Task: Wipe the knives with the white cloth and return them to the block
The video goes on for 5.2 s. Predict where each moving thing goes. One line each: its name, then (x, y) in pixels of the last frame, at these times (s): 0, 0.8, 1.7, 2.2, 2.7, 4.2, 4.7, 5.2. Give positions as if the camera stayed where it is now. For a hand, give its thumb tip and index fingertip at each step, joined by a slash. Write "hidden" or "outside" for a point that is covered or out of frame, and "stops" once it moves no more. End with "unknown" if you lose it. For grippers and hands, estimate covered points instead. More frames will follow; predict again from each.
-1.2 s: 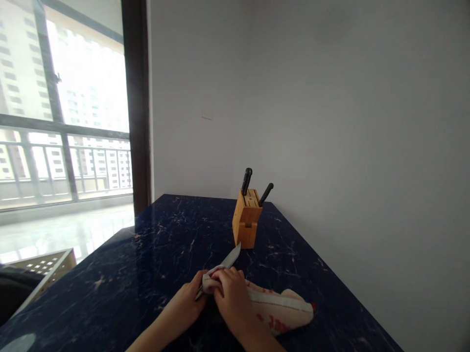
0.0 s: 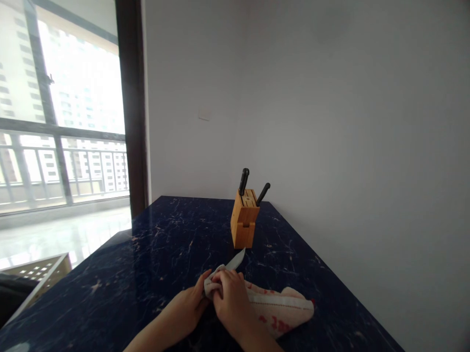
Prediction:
large kitchen knife with black and silver handle: (227, 267) (225, 267) (222, 266) (222, 275) (210, 254) (220, 277) (217, 277) (233, 260)
white cloth with red print: (269, 306) (269, 307) (277, 308) (300, 312) (298, 308) (287, 312) (285, 313) (277, 307)
left hand: (206, 296)/(212, 270) (205, 294)/(210, 269) (205, 293)/(209, 286) (209, 282)/(210, 291) (201, 271)/(197, 274) (209, 291)/(210, 289) (209, 289)/(209, 287) (208, 291)/(210, 285)
right hand: (219, 290)/(212, 284) (218, 291)/(211, 287) (226, 279)/(222, 278) (253, 257)/(250, 256) (249, 257)/(247, 253) (237, 267)/(231, 265) (234, 276)/(226, 272) (228, 276)/(219, 272)

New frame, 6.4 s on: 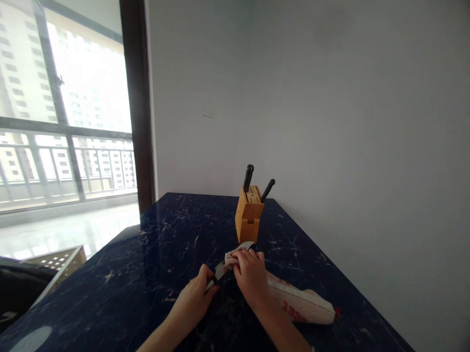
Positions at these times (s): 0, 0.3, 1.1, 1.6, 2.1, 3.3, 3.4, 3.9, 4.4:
large kitchen knife with black and silver handle: (221, 269) (232, 255) (227, 260) (221, 253) (201, 247) (194, 266) (194, 270) (194, 265) (193, 266)
white cloth with red print: (286, 296) (271, 297) (273, 298) (284, 300) (282, 301) (281, 299) (277, 298) (280, 302) (275, 300)
left hand: (214, 285)/(212, 282) (211, 286)/(211, 280) (212, 285)/(211, 280) (215, 274)/(211, 275) (207, 257)/(212, 255) (217, 269)/(219, 264) (218, 272)/(219, 266) (214, 265)/(219, 273) (213, 265)/(217, 268)
right hand: (237, 262)/(231, 259) (223, 276)/(216, 276) (224, 279)/(219, 278) (239, 267)/(234, 264) (223, 271)/(223, 266) (238, 264)/(232, 257) (232, 270)/(225, 262) (232, 268)/(226, 264) (227, 272)/(222, 270)

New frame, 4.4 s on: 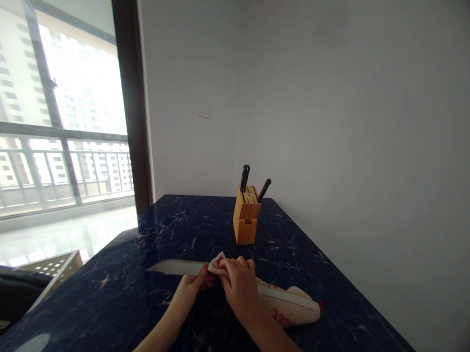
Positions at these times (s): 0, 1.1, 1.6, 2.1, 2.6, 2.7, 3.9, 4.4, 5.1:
large kitchen knife with black and silver handle: (189, 268) (188, 266) (183, 264) (200, 247) (193, 256) (193, 258) (177, 247) (219, 255) (287, 187)
white cloth with red print: (272, 299) (285, 299) (293, 307) (292, 303) (292, 303) (292, 304) (270, 296) (257, 295) (257, 295)
left hand: (210, 266)/(215, 269) (201, 260)/(208, 267) (197, 258)/(204, 267) (202, 257)/(208, 251) (199, 259)/(201, 253) (201, 261)/(202, 256) (176, 248)/(179, 242) (201, 257)/(212, 258) (197, 257)/(214, 262)
right hand: (224, 273)/(220, 271) (236, 267)/(228, 267) (224, 271)/(222, 254) (222, 268)/(225, 279) (241, 270)/(238, 266) (244, 265)/(237, 265) (223, 280)/(215, 276) (227, 259)/(224, 251) (297, 180)/(301, 190)

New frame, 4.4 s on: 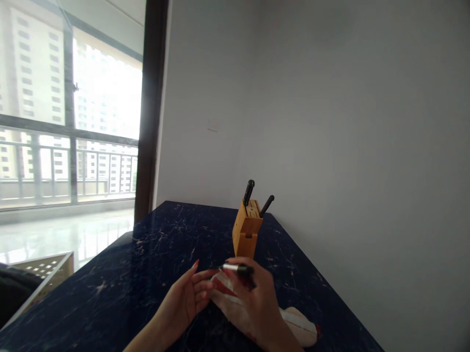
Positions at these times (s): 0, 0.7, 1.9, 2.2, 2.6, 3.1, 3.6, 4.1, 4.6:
large kitchen knife with black and silver handle: (223, 268) (291, 205) (259, 207) stops
white cloth with red print: (285, 321) (285, 321) (285, 321) (263, 316) (263, 318) (267, 319) (269, 317) (261, 301) (266, 311)
left hand: (203, 269)/(213, 271) (199, 267)/(215, 274) (199, 265)/(206, 262) (208, 288)/(222, 284) (212, 279)/(215, 285) (224, 282)/(219, 279) (227, 270)/(219, 271) (216, 273)/(217, 259) (226, 293)/(233, 281)
right hand: (233, 272)/(230, 264) (301, 200)/(304, 210) (292, 296)/(286, 295) (307, 331)/(301, 316) (312, 333)/(310, 330) (321, 332)/(325, 340) (323, 348)/(318, 325) (305, 302)/(305, 302) (304, 306)/(307, 296)

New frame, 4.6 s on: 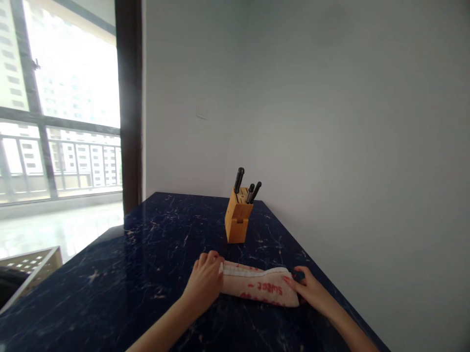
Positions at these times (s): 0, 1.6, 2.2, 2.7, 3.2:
white cloth with red print: (254, 284) (239, 270) (229, 278) (260, 263) (265, 261)
left hand: (218, 272)/(225, 262) (249, 318)/(256, 292) (208, 307)/(223, 293) (201, 290)/(218, 282) (197, 289)/(213, 286)
right hand: (289, 278)/(292, 270) (206, 275)/(205, 253) (246, 267)/(250, 265) (274, 263)/(277, 266) (229, 222)/(251, 212)

